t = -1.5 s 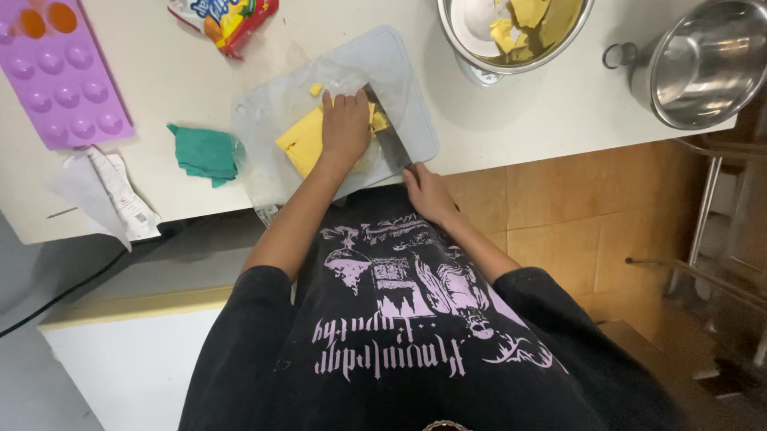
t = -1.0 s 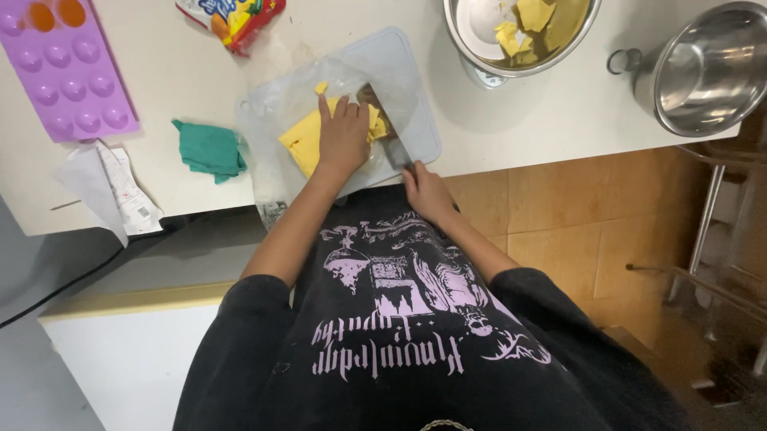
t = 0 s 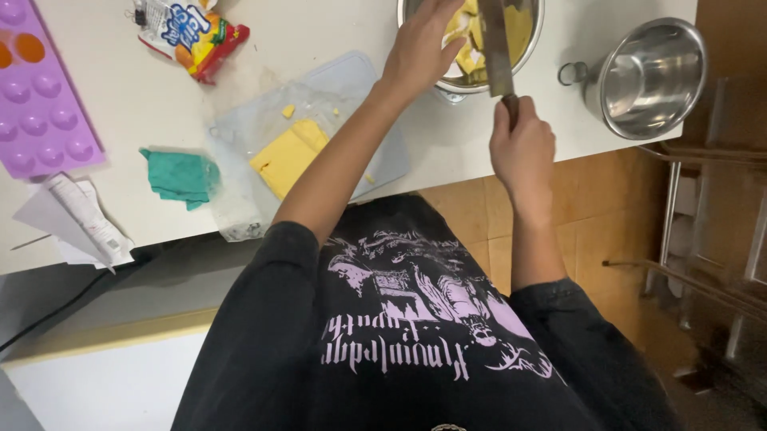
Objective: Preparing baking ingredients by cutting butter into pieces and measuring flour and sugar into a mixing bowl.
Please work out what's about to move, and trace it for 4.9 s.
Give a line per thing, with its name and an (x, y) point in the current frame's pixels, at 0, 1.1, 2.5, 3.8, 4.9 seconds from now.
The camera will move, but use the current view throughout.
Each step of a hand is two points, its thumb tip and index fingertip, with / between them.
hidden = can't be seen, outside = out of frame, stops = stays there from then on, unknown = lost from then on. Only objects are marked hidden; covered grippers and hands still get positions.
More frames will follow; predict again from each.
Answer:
cleaver knife with wooden handle: (499, 62) (427, 165) (336, 152) (342, 161) (342, 157)
clear plastic butter wrapper: (285, 144) (318, 152) (297, 143) stops
left hand: (457, 42)/outside (318, 115)/(315, 106) (292, 81)/(290, 79) (325, 97)/(322, 80) (331, 91)/(335, 73)
right hand: (503, 109)/(506, 116) (444, 205)/(444, 204) (358, 178)/(368, 175) (359, 191)/(373, 182) (359, 184)/(373, 182)

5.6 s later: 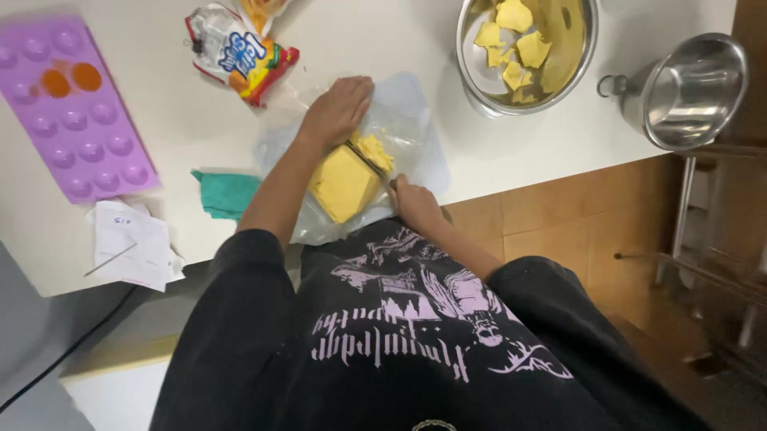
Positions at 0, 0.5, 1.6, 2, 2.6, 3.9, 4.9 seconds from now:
cleaver knife with wooden handle: (375, 170) (388, 148) (398, 154) (398, 159) (400, 158) (386, 156) (554, 85)
bunch of thick butter slices: (374, 152) (374, 152) (374, 148) (382, 150) (383, 152) (364, 131) (514, 50)
left hand: (369, 106)/(373, 87) (321, 105)/(329, 88) (384, 168)/(352, 124) (381, 174)/(360, 119) (381, 166)/(355, 120) (365, 148)/(349, 108) (507, 51)/(495, 22)
right hand: (392, 189)/(403, 192) (411, 181)/(414, 183) (416, 186)/(424, 188) (415, 188)/(421, 192) (418, 190)/(424, 190) (403, 182)/(405, 181) (559, 125)/(561, 122)

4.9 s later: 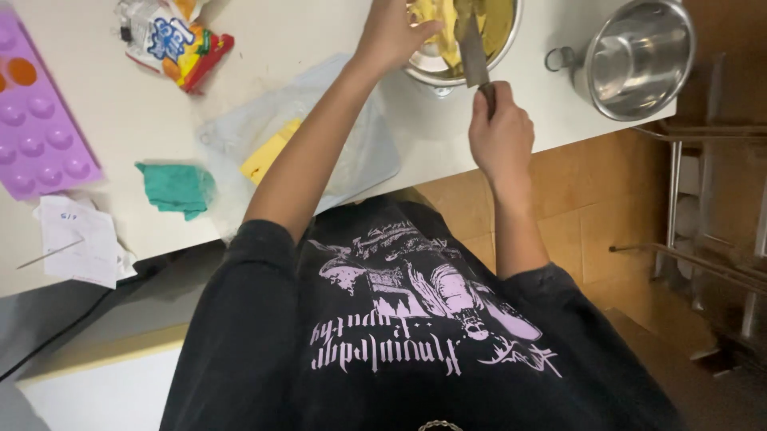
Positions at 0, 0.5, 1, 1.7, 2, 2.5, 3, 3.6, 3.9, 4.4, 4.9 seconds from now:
cleaver knife with wooden handle: (473, 57) (503, 59) (438, 105) (392, 147) (389, 145) (336, 132) (329, 135) (335, 143) (328, 138) (452, 60) (485, 56)
large yellow butter block: (271, 153) (271, 153) (271, 153) (271, 153) (271, 153) (271, 153) (274, 163) (275, 174) (274, 173) (268, 175) (268, 175)
bunch of butter crumbs: hidden hidden (341, 110) (323, 119) (315, 124) (302, 131) (302, 131) (302, 135) (303, 132) (426, 37) (457, 27)
left hand: (435, 27)/outside (426, 28)/(428, 5) (330, 117)/(334, 98) (332, 125)/(335, 114) (320, 141)/(326, 135) (272, 124)/(273, 111) (296, 181)/(261, 116) (302, 166)/(276, 125) (309, 156)/(280, 118) (443, 51)/outside (475, 30)/outside
right hand: (481, 98)/(486, 95) (508, 103)/(507, 98) (461, 157)/(457, 148) (412, 174)/(418, 178) (409, 176)/(418, 175) (365, 160)/(369, 156) (356, 163)/(362, 162) (353, 158)/(361, 162) (358, 161)/(360, 167) (467, 99)/(463, 105) (501, 89)/(488, 99)

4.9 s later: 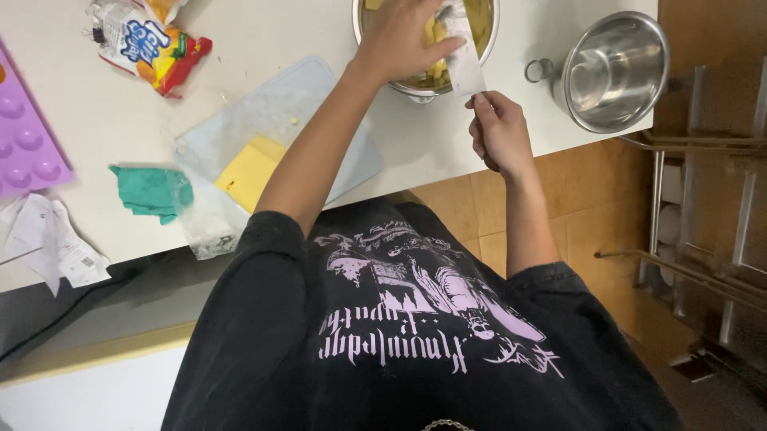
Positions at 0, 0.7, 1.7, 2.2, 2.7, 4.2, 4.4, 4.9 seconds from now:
cleaver knife with wooden handle: (465, 66) (301, 144) (341, 129) (366, 121) (331, 128) (305, 103) stops
left hand: (456, 41)/(447, 2) (302, 139)/(285, 121) (272, 95)/(272, 87) (260, 123)/(259, 116) (280, 116)/(280, 108) (210, 204)/(188, 205) (226, 206)/(227, 214) (237, 203)/(239, 210)
right hand: (481, 98)/(469, 107) (345, 160)/(350, 167) (381, 168)/(381, 167) (386, 156)/(394, 153) (358, 165)/(369, 151) (333, 101)/(352, 88) (338, 100)/(340, 96) (330, 121)/(329, 114)

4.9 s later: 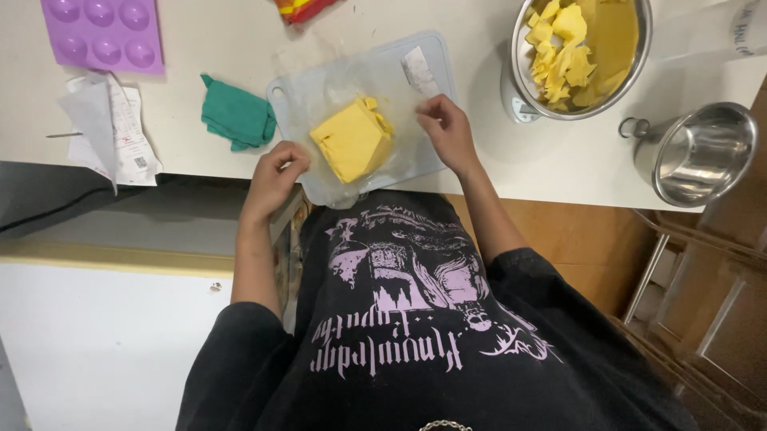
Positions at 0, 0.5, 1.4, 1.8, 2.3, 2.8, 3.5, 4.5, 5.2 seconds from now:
cleaver knife with wooden handle: (425, 90) (425, 90) (440, 111) (443, 114) (442, 117) (441, 118) (441, 117) (463, 111) (460, 119)
left hand: (306, 163)/(304, 170) (294, 131)/(283, 131) (359, 153)/(351, 117) (356, 163)/(340, 110) (356, 165)/(341, 111) (355, 169)/(341, 112) (356, 169)/(340, 112) (346, 179)/(332, 113) (345, 180)/(325, 122)
right hand: (420, 118)/(421, 112) (446, 105)/(464, 88) (449, 161)/(460, 148) (449, 160)/(459, 148) (448, 161)/(459, 149) (448, 161)/(459, 148) (448, 162)/(459, 149) (451, 158)/(458, 146) (447, 160)/(453, 144)

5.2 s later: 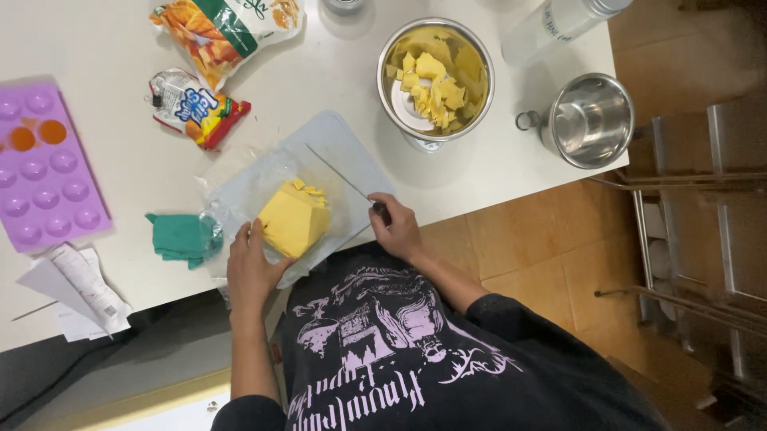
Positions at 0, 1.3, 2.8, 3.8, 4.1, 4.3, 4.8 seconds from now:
cleaver knife with wooden handle: (350, 184) (320, 210) stops
right hand: (372, 212)/(370, 197) (357, 228)/(349, 217) stops

